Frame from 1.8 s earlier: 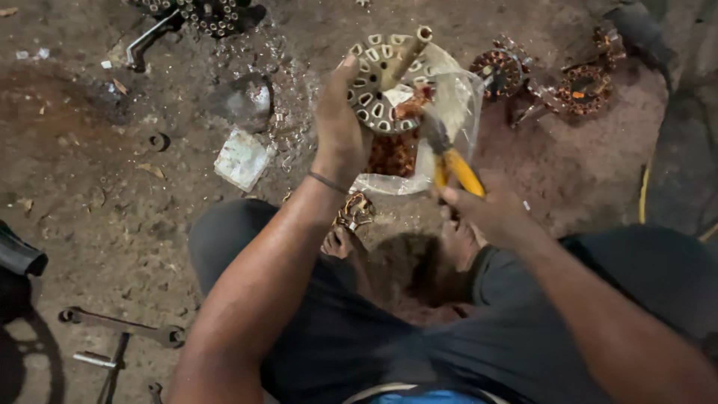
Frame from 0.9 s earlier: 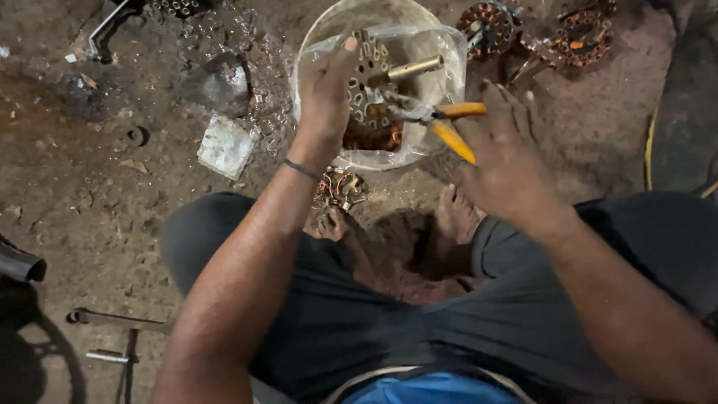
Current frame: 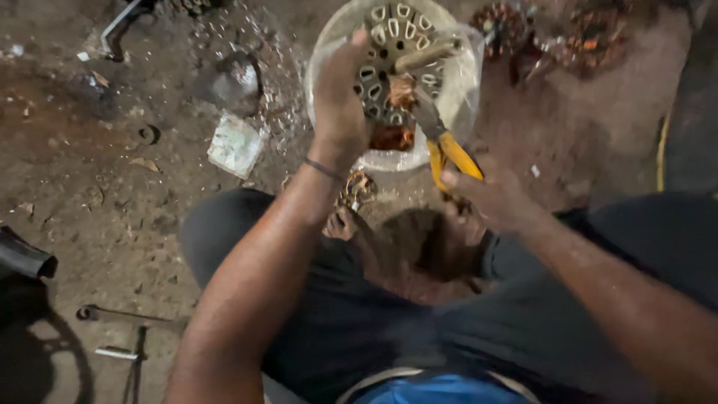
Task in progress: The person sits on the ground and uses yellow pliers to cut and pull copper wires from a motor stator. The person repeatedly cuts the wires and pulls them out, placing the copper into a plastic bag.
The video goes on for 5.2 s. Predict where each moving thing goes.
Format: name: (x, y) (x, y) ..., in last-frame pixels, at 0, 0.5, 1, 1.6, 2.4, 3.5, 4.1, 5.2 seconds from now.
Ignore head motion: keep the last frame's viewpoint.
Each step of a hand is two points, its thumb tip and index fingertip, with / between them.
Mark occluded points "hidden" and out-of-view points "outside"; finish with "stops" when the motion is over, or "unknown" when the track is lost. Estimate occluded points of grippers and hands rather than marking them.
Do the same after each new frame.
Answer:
yellow-handled pliers: (439, 140) (457, 126) (443, 121) (434, 131) (437, 129) (439, 132) (436, 140) (434, 125)
bare grey stator with shaft: (395, 65) (348, 49) (357, 70) (378, 94) (352, 53) (390, 89) (350, 47) (367, 89)
left hand: (356, 26)/(378, 48) (313, 34)/(331, 36) (345, 42)/(350, 52) (393, 64)/(379, 65) (310, 43)/(328, 38) (381, 48)/(388, 56) (299, 37)/(311, 23) (355, 50)/(359, 54)
right hand: (441, 179)/(437, 181) (458, 164)/(466, 158) (465, 160)/(456, 123) (455, 158)/(454, 129) (437, 159)/(438, 162) (450, 158)/(463, 133) (434, 170)/(440, 163) (465, 145)/(458, 126)

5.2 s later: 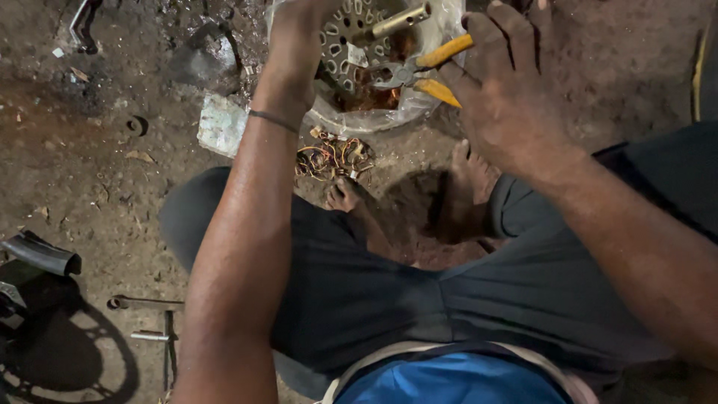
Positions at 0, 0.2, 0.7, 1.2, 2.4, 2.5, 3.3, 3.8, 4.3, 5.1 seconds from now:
yellow-handled pliers: (424, 74) (426, 75) (423, 80) (435, 87) (441, 79) (432, 86) (425, 91) (438, 92) (444, 89) (430, 102)
bare grey stator with shaft: (350, 43) (352, 43) (360, 49) (371, 34) (334, 3) (344, 10) (361, 16) outside (327, 5) (327, 2)
left hand: outside/(337, 3) outside outside/(345, 13) (333, 2)/(336, 6) outside outside outside outside outside outside
right hand: (462, 92)/(452, 70) (468, 94)/(455, 71) (457, 95)/(452, 73) (439, 120)/(441, 94) (445, 122)/(450, 109) (448, 131)/(443, 108) (429, 126)/(447, 135) (437, 125)/(444, 94) (455, 128)/(461, 93) (445, 141)/(446, 130)

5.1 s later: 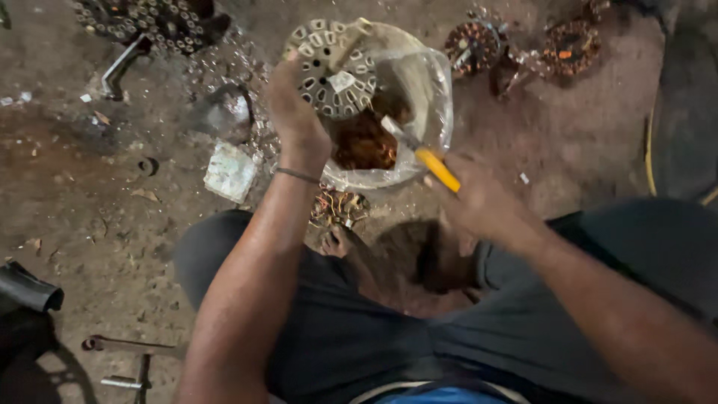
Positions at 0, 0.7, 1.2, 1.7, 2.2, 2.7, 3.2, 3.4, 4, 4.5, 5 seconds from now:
yellow-handled pliers: (424, 156) (448, 138) (462, 113) (433, 138) (437, 134) (436, 134) (464, 117) (626, 40) (696, 35) outside outside
bare grey stator with shaft: (332, 70) (381, 61) (389, 77) (376, 82) outside outside stops
clear plastic bag: (379, 118) (379, 118) (379, 118) (379, 118) (379, 118) (368, 113) (370, 112) (363, 115) (359, 115) stops
left hand: (293, 59)/(306, 56) (332, 62)/(344, 60) (360, 79)/(366, 60) (341, 64)/(354, 80) (221, 23)/(236, 16) (366, 94)/(352, 92) (375, 133)/(365, 123) (387, 158)/(374, 142) (394, 158)/(380, 151) (452, 149)/(447, 139) (419, 99)/(405, 101)
right hand: (437, 188)/(436, 180) (467, 155)/(460, 124) (462, 143)/(470, 116) (437, 165)/(448, 144) (443, 165)/(457, 154) (440, 167)/(456, 152) (461, 144)/(482, 121) (597, 78)/(630, 47) (666, 63)/(671, 70) outside outside

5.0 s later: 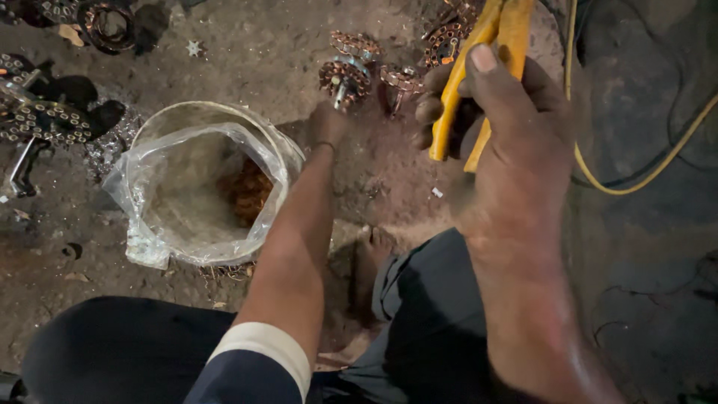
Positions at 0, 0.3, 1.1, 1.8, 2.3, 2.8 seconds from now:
yellow-handled pliers: (491, 56) (496, 72) (498, 101) (537, 81) (422, 125) (301, 139)
copper-wound stator with shaft: (344, 80) (364, 136) (407, 157) (388, 184) (263, 214) (80, 257)
left hand: (344, 106)/(334, 110) (360, 156)/(352, 156) (436, 188)/(442, 154) (419, 172)/(416, 161) unknown
right hand: (484, 57)/(468, 58) (504, 58)/(484, 50) (528, 83)/(507, 95) (577, 40)/(546, 41) (414, 111)/(404, 110) (295, 156)/(301, 136)

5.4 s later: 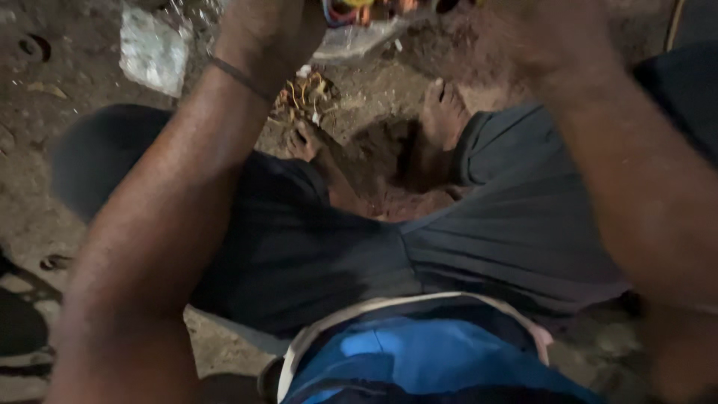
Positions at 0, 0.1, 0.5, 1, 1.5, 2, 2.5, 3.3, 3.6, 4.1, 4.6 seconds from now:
yellow-handled pliers: hidden outside outside (414, 9) (426, 13) (420, 35) (396, 2) (421, 62) (406, 114) (406, 65) outside
copper-wound stator with shaft: hidden (377, 1) outside outside outside outside outside outside (319, 25) outside outside

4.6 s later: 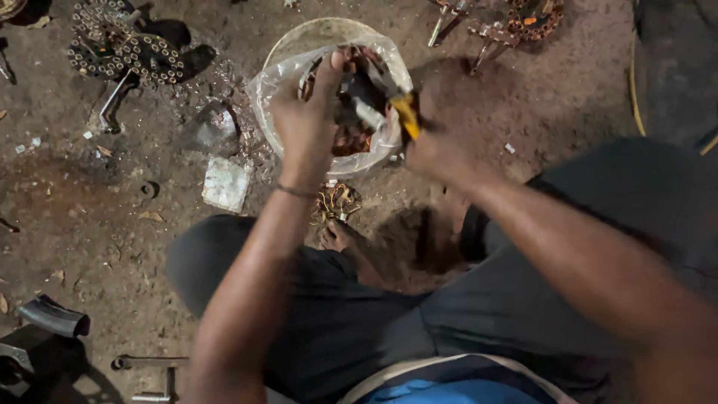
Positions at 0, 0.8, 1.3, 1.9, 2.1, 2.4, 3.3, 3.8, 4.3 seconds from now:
yellow-handled pliers: (403, 112) (407, 96) (400, 105) (394, 152) (396, 147) (414, 118) (410, 103) (410, 112) (398, 134)
copper-wound stator with shaft: (348, 90) (339, 113) (342, 114) (330, 118) (339, 119) (333, 116) (358, 138) (353, 139) (310, 121)
left hand: (337, 63)/(333, 66) (314, 77)/(322, 72) (340, 94)/(329, 94) (328, 121)/(324, 94) (335, 115)/(341, 94) (341, 109)/(326, 77) (352, 116)/(346, 115) (351, 118)/(351, 111) (334, 113)/(310, 81)
right hand: (404, 145)/(406, 131) (429, 123)/(441, 83) (406, 140)/(409, 118) (409, 188)/(398, 188) (418, 187)/(410, 186) (428, 149)/(427, 134) (427, 143)/(414, 103) (417, 156)/(418, 117) (408, 179)/(404, 161)

